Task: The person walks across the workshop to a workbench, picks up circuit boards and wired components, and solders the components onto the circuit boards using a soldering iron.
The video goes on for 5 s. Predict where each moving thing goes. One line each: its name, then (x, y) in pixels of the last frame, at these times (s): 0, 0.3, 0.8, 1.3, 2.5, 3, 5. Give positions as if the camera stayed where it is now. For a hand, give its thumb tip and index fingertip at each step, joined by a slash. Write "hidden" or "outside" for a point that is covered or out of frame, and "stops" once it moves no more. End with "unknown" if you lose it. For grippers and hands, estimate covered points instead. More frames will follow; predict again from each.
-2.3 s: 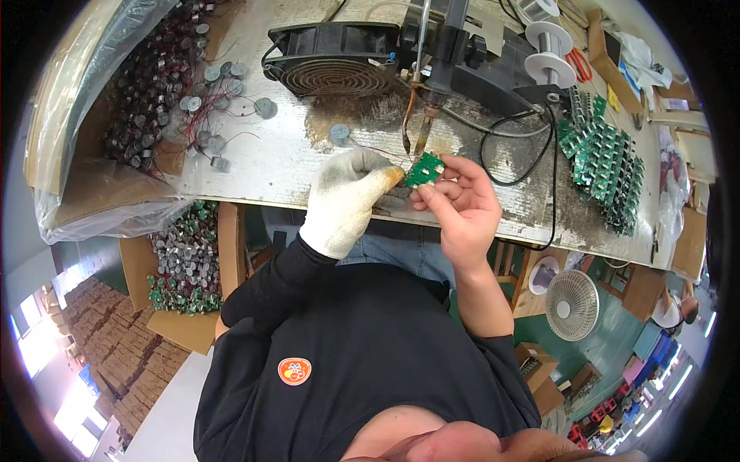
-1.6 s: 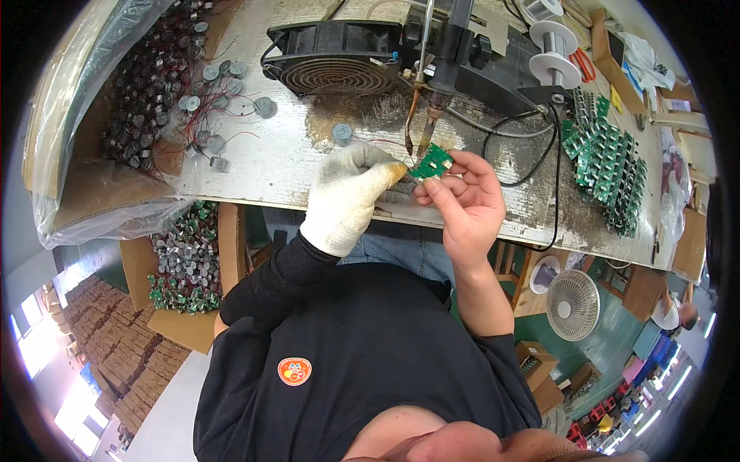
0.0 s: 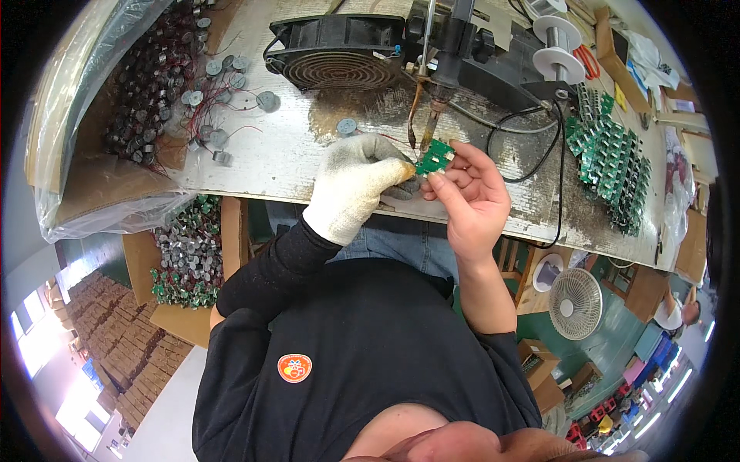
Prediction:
small square green circuit board: (435, 158) (431, 160) (431, 161) (447, 169) (296, 267) (207, 291) hidden
left hand: (403, 163)/(405, 167) (399, 165)/(403, 170) (400, 165)/(403, 171) (368, 178)/(367, 158) (287, 300)/(280, 285) (211, 304)/(209, 292) (245, 229)/(205, 226)
right hand: (435, 179)/(452, 143) (434, 181)/(448, 146) (434, 181)/(449, 147) (451, 187)/(464, 158) (327, 257)/(318, 255) (211, 285)/(212, 286) (501, 294)/(506, 291)

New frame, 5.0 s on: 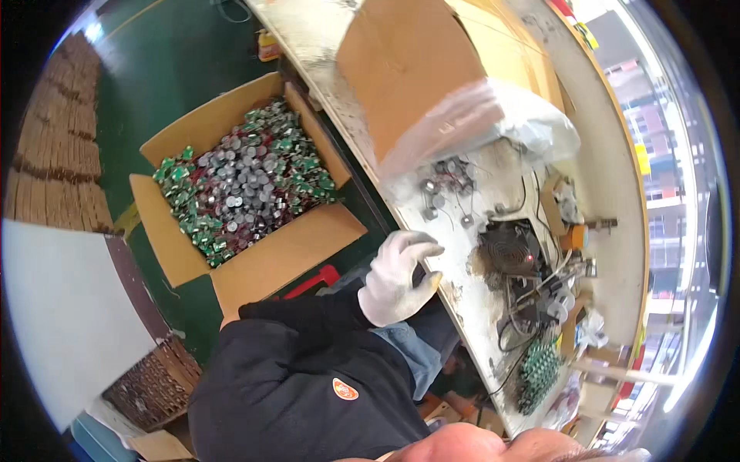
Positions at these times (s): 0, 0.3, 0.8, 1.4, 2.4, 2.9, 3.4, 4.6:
long green circuit board strip: hidden hidden hidden hidden (562, 343) (546, 382) (512, 345) (470, 329)
round gray wired component: (467, 221) (467, 221) (467, 221) hidden hidden hidden hidden (466, 275)
left hand: (433, 272)/(437, 248) (452, 235)/(462, 212) (457, 198)/(454, 183) (448, 204)/(433, 192) (465, 204)/(460, 196) (471, 253)/(469, 251) (476, 279)/(467, 279) (483, 309)/(476, 310)
right hand: (403, 424)/(408, 424) (345, 441)/(349, 444) (413, 392)/(407, 398) (427, 364)/(425, 370) (563, 360)/(560, 361) (541, 389)/(552, 387) (511, 348)/(529, 339) (474, 330)/(485, 313)

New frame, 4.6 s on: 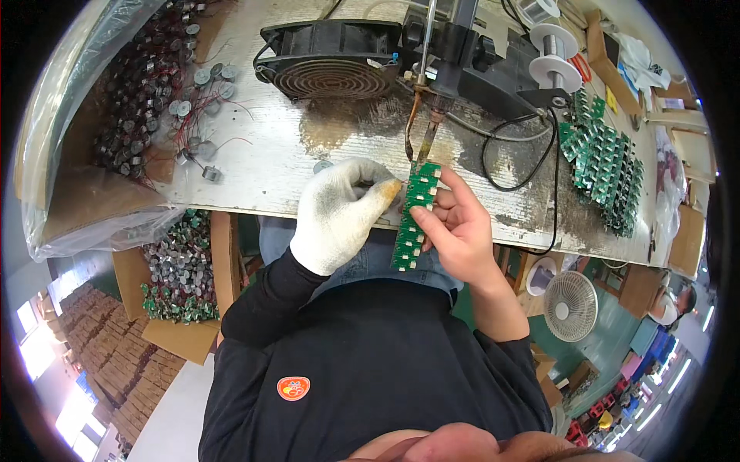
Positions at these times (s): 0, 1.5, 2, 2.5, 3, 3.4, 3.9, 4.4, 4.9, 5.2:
long green circuit board strip: (415, 216) (415, 217) (413, 218) (413, 221) (415, 222) (411, 218) (451, 208) (399, 171) (420, 171) (398, 157)
round gray wired component: (323, 169) hidden hidden hidden hidden hidden (369, 141) (362, 135) stops
left hand: (395, 185)/(394, 189) (394, 177)/(396, 181) (394, 178)/(396, 183) (394, 173)/(395, 177) (399, 172)/(397, 176) (393, 169)/(394, 174) (377, 195)/(371, 156) (217, 150)/(194, 138) (229, 102)/(233, 97) (205, 89)/(216, 82)
right hand: (419, 214)/(428, 169) (417, 214)/(427, 169) (416, 215)/(426, 171) (415, 220)/(425, 176) (417, 220)/(428, 174) (413, 217)/(425, 174) (456, 193)/(461, 162) (390, 171)/(409, 130) (415, 172)/(433, 138) (391, 155)/(420, 118)

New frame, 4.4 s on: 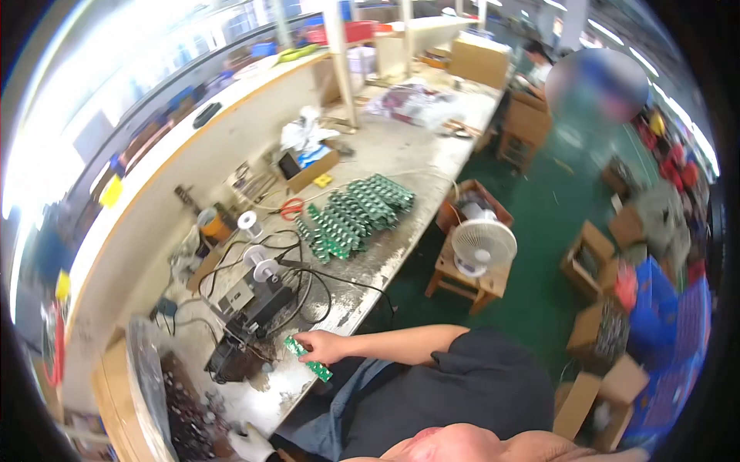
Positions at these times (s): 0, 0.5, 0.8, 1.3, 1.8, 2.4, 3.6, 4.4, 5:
long green circuit board strip: (308, 358) (311, 348) (302, 354) (321, 346) (313, 349) (314, 347) (315, 362) stops
left hand: (245, 422)/(231, 426) (229, 401)/(229, 398) (214, 401)/(216, 397) (240, 420)/(240, 416) (239, 412)/(246, 410) (270, 389)/(273, 387) (295, 366)/(300, 367) (288, 367)/(295, 367) (294, 368)/(299, 368)
right hand: (302, 363)/(292, 341) (306, 352)/(300, 332) (296, 357)/(289, 332) (321, 353)/(308, 321) (318, 358)/(305, 328) (320, 355)/(308, 331) (323, 373)/(309, 347) (320, 374)/(306, 347) (326, 376)/(309, 350)

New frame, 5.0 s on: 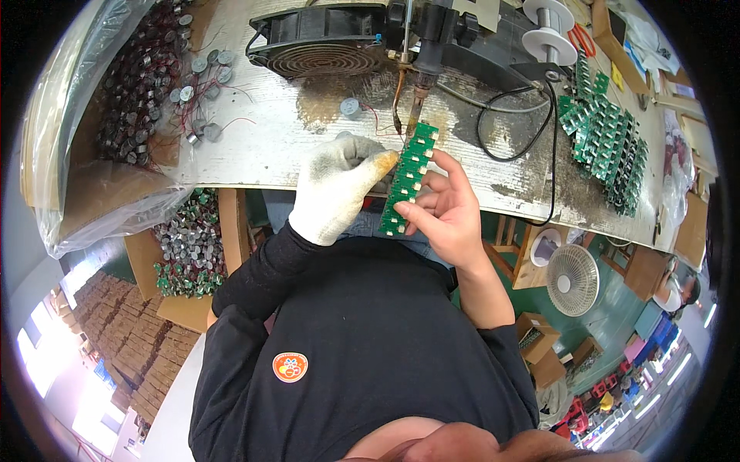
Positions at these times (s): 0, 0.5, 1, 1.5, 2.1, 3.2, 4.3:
long green circuit board strip: (409, 179) (408, 179) (408, 182) (409, 170) (421, 156) (416, 169) (413, 161)
round gray wired component: (350, 107) (349, 107) (352, 108) (346, 105) (339, 101) (336, 105) (332, 103)
left hand: (389, 158)/(388, 157) (387, 149)/(388, 154) (387, 151)/(389, 157) (335, 159)/(315, 120) (229, 89)/(232, 83) (372, 161)/(373, 159) (392, 156)/(394, 158)
right hand: (404, 208)/(424, 151) (402, 208)/(422, 150) (404, 210)/(423, 154) (407, 198)/(429, 145) (416, 182)/(439, 132) (414, 193)/(431, 141) (408, 187)/(429, 133)

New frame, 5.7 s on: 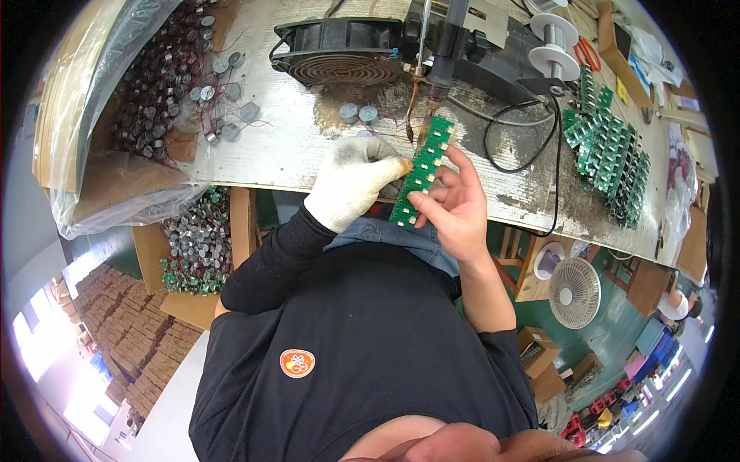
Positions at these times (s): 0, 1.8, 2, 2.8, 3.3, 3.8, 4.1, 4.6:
long green circuit board strip: (422, 172) (443, 163) (439, 157) (438, 155) (431, 158) (425, 161) (426, 162) (431, 157)
round gray wired component: (368, 113) hidden hidden hidden (367, 96) stops
round gray wired component: hidden (386, 123) (383, 113) (381, 113) (375, 113) stops
left hand: (402, 163)/(403, 172) (307, 136)/(290, 114) (219, 96)/(211, 85) (215, 44)/(220, 39) (340, 152)/(341, 142) (393, 158)/(397, 163) (396, 158)/(399, 161) (400, 157)/(404, 157)
right hand: (416, 197)/(438, 146) (435, 181)/(462, 142) (436, 174)/(462, 135) (433, 174)/(458, 135) (426, 183)/(450, 136) (417, 202)/(447, 141) (417, 201)/(446, 140) (423, 198)/(453, 137)

